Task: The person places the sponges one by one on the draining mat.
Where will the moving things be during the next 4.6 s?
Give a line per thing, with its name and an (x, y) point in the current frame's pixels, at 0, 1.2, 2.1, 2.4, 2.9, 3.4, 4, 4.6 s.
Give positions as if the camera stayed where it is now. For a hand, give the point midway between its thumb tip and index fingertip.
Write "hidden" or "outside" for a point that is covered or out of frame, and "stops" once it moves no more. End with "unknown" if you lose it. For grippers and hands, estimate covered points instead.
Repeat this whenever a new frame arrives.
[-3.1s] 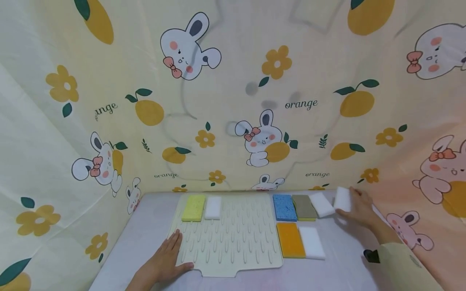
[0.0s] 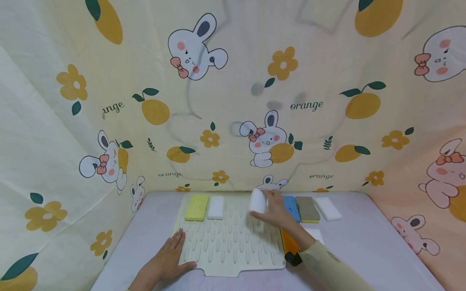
white sponge: (258, 202) (240, 205) (235, 207) stops
right hand: (260, 201) (242, 204) (237, 205) (238, 205) (238, 206) (239, 205) (252, 203) (270, 204)

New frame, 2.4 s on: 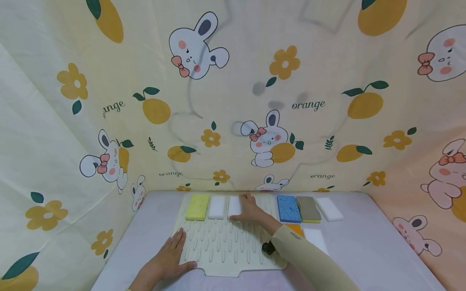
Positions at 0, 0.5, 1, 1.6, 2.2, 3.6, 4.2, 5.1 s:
right hand: (238, 205) (239, 205) (240, 205) (253, 203) (271, 203) (317, 205) (326, 208) (330, 208)

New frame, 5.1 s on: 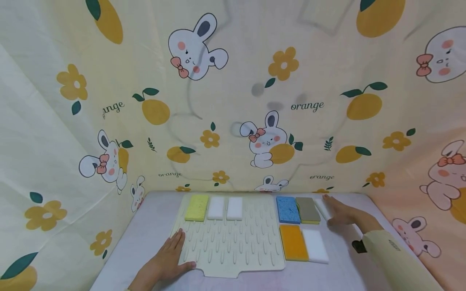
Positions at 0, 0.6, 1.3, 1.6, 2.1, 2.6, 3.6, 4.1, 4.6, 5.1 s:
white sponge: (324, 209) (325, 210) (329, 206) (330, 203) (322, 201) (307, 201) (278, 204) (269, 206) (261, 207) (256, 207)
right hand: (329, 209) (330, 210) (333, 208) (333, 204) (323, 202) (309, 202) (281, 204) (270, 206) (263, 207) (259, 207)

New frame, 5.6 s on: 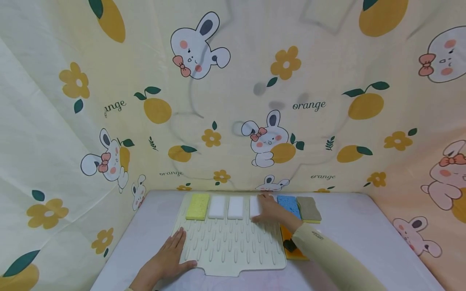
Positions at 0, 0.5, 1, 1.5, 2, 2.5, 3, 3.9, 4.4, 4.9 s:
right hand: (259, 207) (259, 207) (259, 206) (263, 206) (272, 215) (288, 224) (303, 232) (318, 244) stops

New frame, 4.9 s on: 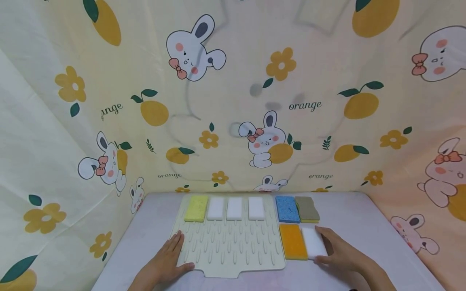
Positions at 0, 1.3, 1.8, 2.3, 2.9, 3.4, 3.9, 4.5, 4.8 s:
white sponge: (314, 242) (287, 231) (266, 230) (247, 228) (229, 231) (214, 233) (204, 236) (200, 237) (197, 237)
right hand: (318, 242) (292, 231) (272, 229) (253, 226) (235, 230) (220, 231) (210, 235) unknown

